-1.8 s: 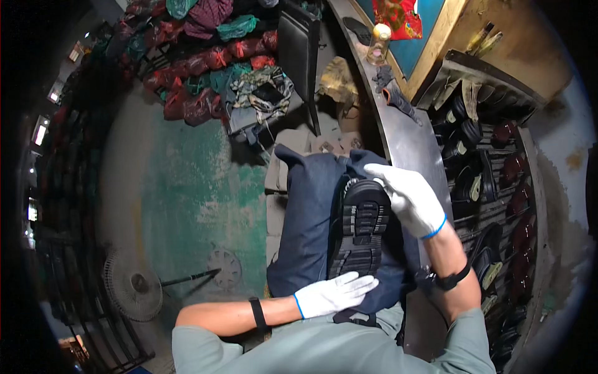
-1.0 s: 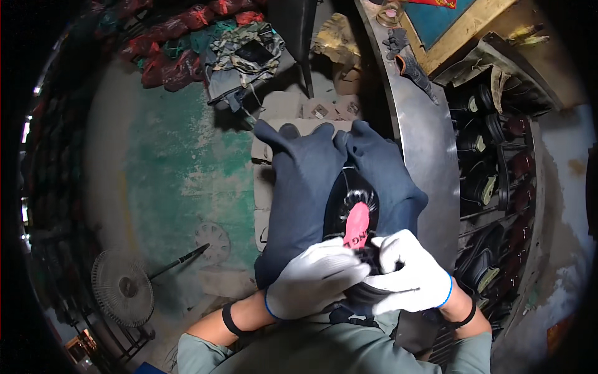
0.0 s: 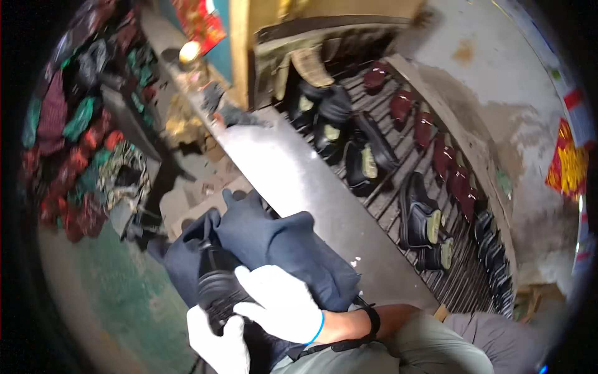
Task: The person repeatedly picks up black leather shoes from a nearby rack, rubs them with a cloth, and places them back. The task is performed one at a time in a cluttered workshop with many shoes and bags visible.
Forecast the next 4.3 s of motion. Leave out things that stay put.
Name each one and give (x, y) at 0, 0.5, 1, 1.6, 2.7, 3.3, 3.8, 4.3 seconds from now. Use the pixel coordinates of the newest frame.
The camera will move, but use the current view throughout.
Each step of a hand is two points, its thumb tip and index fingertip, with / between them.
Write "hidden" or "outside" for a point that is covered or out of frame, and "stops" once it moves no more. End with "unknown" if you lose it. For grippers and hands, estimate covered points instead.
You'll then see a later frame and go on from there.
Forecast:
black leather shoe: (217, 276) (281, 300) (266, 298) (238, 335) (405, 193) (412, 210) stops
black leather shoe: (360, 166) (360, 166) (360, 166) (360, 166) (360, 166) (360, 166) (372, 162) (411, 206)
black rubber sole: (222, 299) (244, 303) (223, 299) (219, 311) hidden hidden hidden hidden
black rubber sole: (377, 142) (377, 142) (377, 142) (377, 142) (393, 159) (361, 179) (257, 302) (250, 295)
left hand: (236, 312)/(206, 305) (308, 353)/(293, 330) (236, 311)/(200, 274) (203, 336)/(185, 313) (381, 221)/(381, 215) (349, 243)/(313, 187) (239, 277)/(220, 249) (214, 257)/(230, 240)
right hand: (241, 306)/(240, 268) (307, 293)/(280, 299) (316, 345)/(288, 281) (293, 367)/(256, 332) (409, 217)/(424, 193) (379, 191)/(387, 201) (357, 188)/(370, 177) (422, 229)/(388, 197)

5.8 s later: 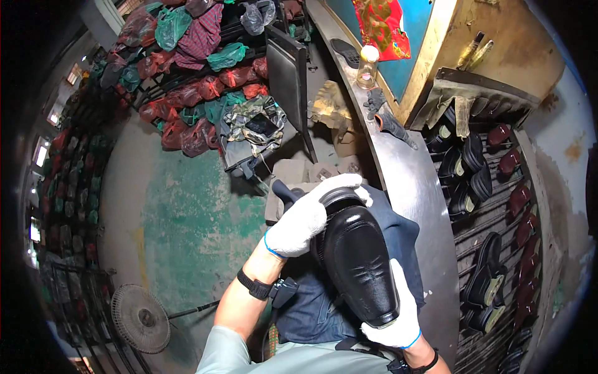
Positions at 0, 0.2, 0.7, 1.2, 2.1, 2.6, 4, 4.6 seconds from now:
black leather shoe: (361, 265) (361, 262) (358, 257) (357, 226) (340, 244) (346, 232) (352, 293) (357, 281)
black rubber sole: (338, 198) (339, 197) (339, 202) (350, 209) (349, 285) (353, 263) (321, 254) (320, 273)
left hand: (327, 216)/(359, 180) (326, 218)/(360, 180) (329, 227)/(362, 187) (360, 305)/(396, 269) (340, 316)/(341, 295) (344, 272)/(336, 238) (340, 295)/(327, 233) (317, 217)/(338, 209)
right hand: (362, 327)/(389, 267) (361, 325)/(386, 267) (358, 319)/(382, 260) (359, 278)/(377, 213) (366, 315)/(346, 294) (359, 278)/(365, 254) (383, 327)/(380, 249) (381, 327)/(365, 262)

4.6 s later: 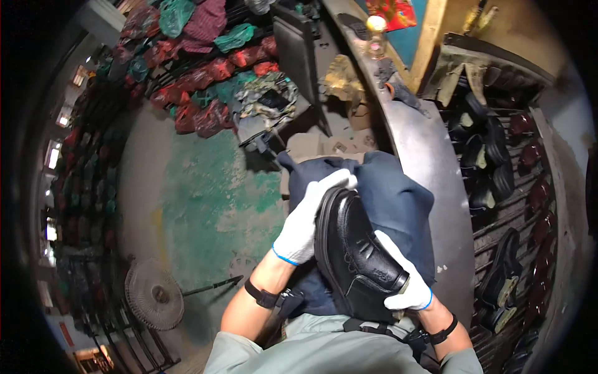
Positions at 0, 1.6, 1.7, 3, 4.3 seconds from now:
black leather shoe: (360, 257) (499, 262) stops
black leather shoe: (480, 194) (499, 251) (500, 248) (365, 244) (350, 237)
black rubber sole: (503, 182) (360, 252) (361, 251) (344, 177) (367, 302)
left hand: (320, 189)/(344, 181) (366, 215)/(360, 189) (366, 215)/(362, 191) (321, 202)/(366, 160) (358, 297)/(371, 285)
right hand: (386, 309)/(374, 237) (509, 266)/(495, 233) (509, 267)/(492, 233) (365, 304)/(396, 246) (386, 340)/(370, 322)

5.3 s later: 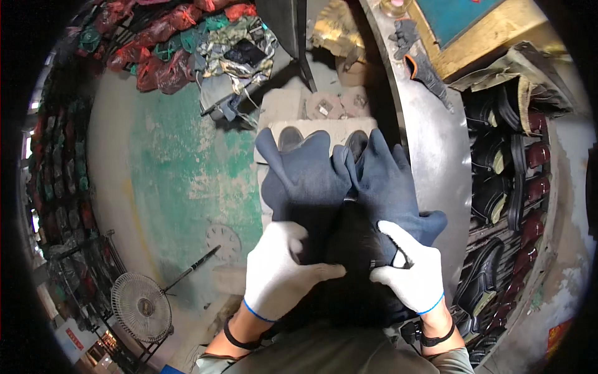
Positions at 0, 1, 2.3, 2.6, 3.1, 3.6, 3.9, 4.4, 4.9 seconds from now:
black leather shoe: (353, 243) (371, 294) (445, 309) (495, 252) (489, 270) stops
black leather shoe: (491, 199) (491, 199) (491, 199) (492, 202) (494, 206) (498, 305) (456, 318) (360, 364) (361, 363)
black rubber sole: (350, 280) (335, 286) (426, 302) hidden hidden hidden hidden hidden hidden
black rubber sole: (517, 187) (517, 187) (517, 187) (520, 199) (376, 281) (357, 295) (366, 289) (346, 239) (351, 235)
left hand: (331, 266)/(306, 237) (327, 340)/(311, 261) (473, 264)/(482, 240) (499, 239)/(506, 233) (356, 284)/(369, 261) (365, 274)/(388, 236) (377, 332)/(422, 256) (325, 342)/(384, 236) (325, 348)/(390, 228)
right hand: (372, 278)/(383, 235) (386, 332)/(379, 278) (439, 336)/(456, 294) (486, 262)/(506, 250) (478, 204)/(490, 200) (489, 313)/(487, 262) (418, 337)/(455, 282) (359, 342)/(396, 304) (356, 340)/(391, 298)

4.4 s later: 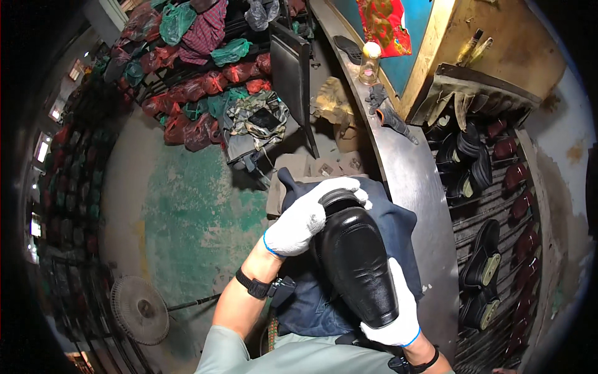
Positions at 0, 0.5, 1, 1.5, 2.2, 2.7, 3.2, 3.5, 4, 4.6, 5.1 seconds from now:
black leather shoe: (357, 265) (356, 260) (357, 255) (354, 240) (343, 239) (344, 238) (350, 230) (353, 232) (343, 226) (356, 258) (332, 276)
black rubber sole: (336, 198) (339, 192) (339, 195) (334, 191) (358, 275) (350, 279) (350, 241) (348, 237) (337, 262) (322, 249) (305, 234)
left hand: (325, 221)/(357, 184) (324, 213)/(359, 178) (326, 213)/(360, 181) (344, 247)/(362, 163) (352, 316)/(371, 303) (346, 307)/(351, 285) (347, 255)/(332, 222) (337, 244)/(318, 221) (368, 286)/(311, 238) (320, 253)/(312, 214) (324, 260)/(311, 221)
right hand: (364, 319)/(387, 265) (360, 316)/(382, 261) (359, 314)/(383, 257) (351, 296)/(375, 239) (378, 277)/(369, 265) (365, 306)/(346, 285) (363, 272)/(365, 239) (366, 253)/(373, 217) (356, 281)/(367, 246) (378, 315)/(375, 254) (344, 331)/(354, 264)

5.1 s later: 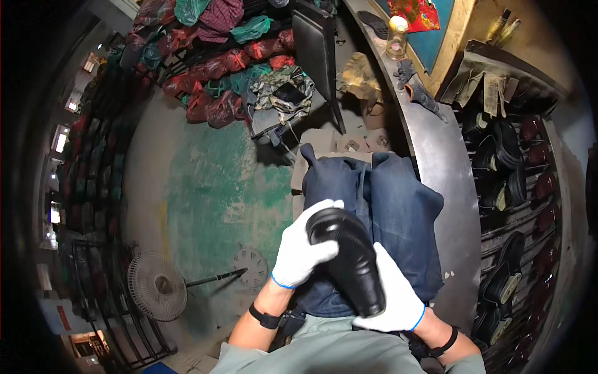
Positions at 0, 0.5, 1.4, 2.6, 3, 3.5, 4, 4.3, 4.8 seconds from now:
black leather shoe: (350, 262) (390, 250) (401, 274) (507, 261) stops
black leather shoe: (492, 194) (492, 194) (492, 194) (510, 215) (498, 247) (442, 228) (389, 243) (387, 238) (382, 226)
black rubber sole: (325, 217) (360, 254) (384, 272) hidden hidden hidden hidden hidden hidden
black rubber sole: (516, 185) (516, 185) (516, 185) (383, 249) (385, 252) (380, 189) (373, 164) (372, 165) (375, 179)
left hand: (343, 247)/(332, 203) (367, 235)/(362, 202) (426, 207)/(431, 210) (389, 219)/(384, 181) (384, 206)/(390, 174) (360, 159)/(389, 128) (360, 188)/(393, 146) (356, 189)/(397, 148) (363, 261)/(409, 151)
right hand: (357, 321)/(374, 252) (414, 289)/(400, 230) (422, 323)/(429, 261) (513, 229)/(506, 219) (489, 277)/(496, 241) (418, 298)/(452, 233) (379, 298)/(411, 251) (379, 296)/(411, 246) (364, 266)/(398, 203)

